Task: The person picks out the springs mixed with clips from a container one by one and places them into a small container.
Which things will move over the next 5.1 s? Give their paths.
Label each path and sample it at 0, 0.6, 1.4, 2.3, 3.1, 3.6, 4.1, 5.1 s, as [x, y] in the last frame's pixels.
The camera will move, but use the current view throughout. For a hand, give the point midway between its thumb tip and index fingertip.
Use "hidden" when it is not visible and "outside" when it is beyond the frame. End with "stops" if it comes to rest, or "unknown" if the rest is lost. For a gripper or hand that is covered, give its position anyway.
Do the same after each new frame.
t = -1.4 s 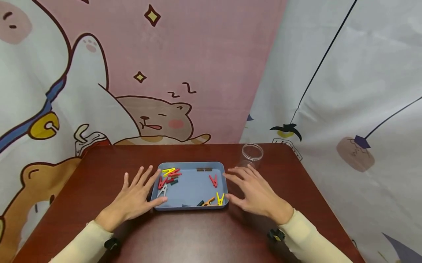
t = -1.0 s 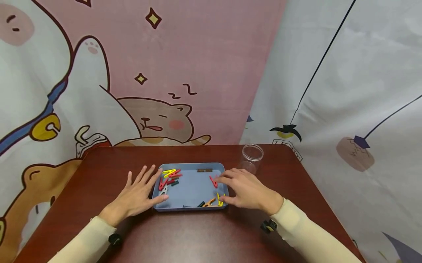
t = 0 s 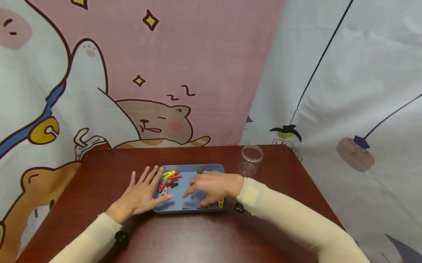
small dark green spring: [187, 209] [187, 209] [186, 208] [188, 201] [197, 191] [207, 184] [217, 175] [238, 157]
right hand: [195, 204] [190, 208] [188, 212] [191, 203] [201, 193] [212, 186] [222, 178] [242, 159]

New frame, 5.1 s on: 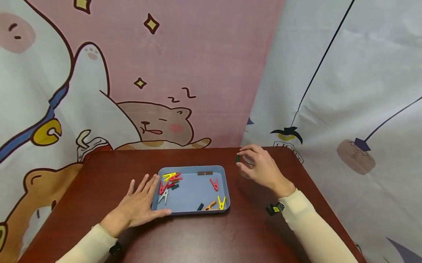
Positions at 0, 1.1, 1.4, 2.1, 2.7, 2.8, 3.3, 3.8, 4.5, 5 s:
small dark green spring: [238, 159] [253, 154] hidden hidden hidden hidden hidden [250, 167] stops
right hand: [243, 160] [260, 155] [260, 153] [259, 152] [244, 160] [240, 162] [226, 176] [215, 185] [205, 200] [203, 207]

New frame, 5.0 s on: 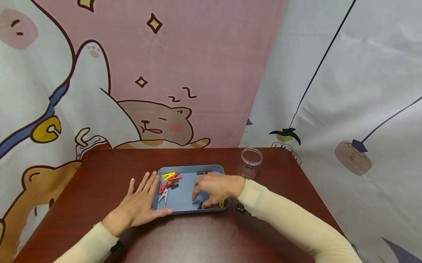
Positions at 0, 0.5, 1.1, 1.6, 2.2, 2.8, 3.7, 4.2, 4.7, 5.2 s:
small dark green spring: [200, 206] [200, 206] [199, 206] [199, 203] [197, 200] [196, 194] [202, 188] [207, 188] [212, 186] [219, 181]
right hand: [202, 206] [202, 208] [200, 207] [201, 205] [200, 201] [199, 197] [205, 192] [210, 191] [216, 189] [223, 184]

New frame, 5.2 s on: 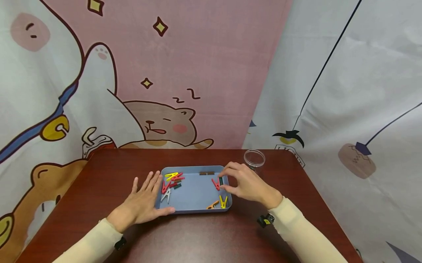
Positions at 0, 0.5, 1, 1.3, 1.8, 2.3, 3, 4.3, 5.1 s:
small dark green spring: [221, 181] [227, 174] [236, 168] [242, 164] [249, 158] [252, 155] [252, 156] hidden hidden
right hand: [225, 185] [231, 178] [240, 172] [246, 167] [254, 160] [257, 157] [256, 157] [255, 156] [234, 163]

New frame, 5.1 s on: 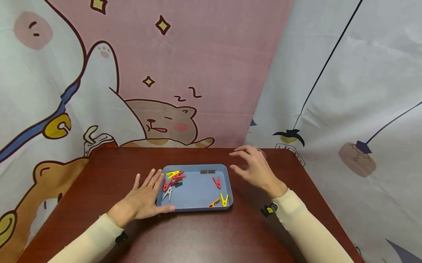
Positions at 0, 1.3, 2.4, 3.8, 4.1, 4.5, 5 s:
small dark green spring: [179, 184] [179, 184] [179, 184] [180, 188] [181, 188] [183, 185] [190, 180]
right hand: [236, 162] [198, 180] [180, 190] [184, 190] [185, 190] [187, 187] [193, 183]

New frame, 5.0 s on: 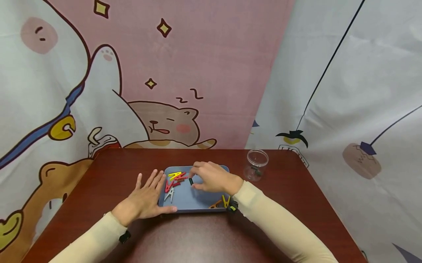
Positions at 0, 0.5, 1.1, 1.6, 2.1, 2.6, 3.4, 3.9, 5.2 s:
small dark green spring: [191, 181] [195, 177] [204, 176] [215, 172] [227, 168] [235, 160] [246, 155] [253, 153] hidden
right hand: [195, 184] [200, 180] [210, 179] [220, 175] [231, 171] [239, 163] [252, 157] [258, 155] [261, 152]

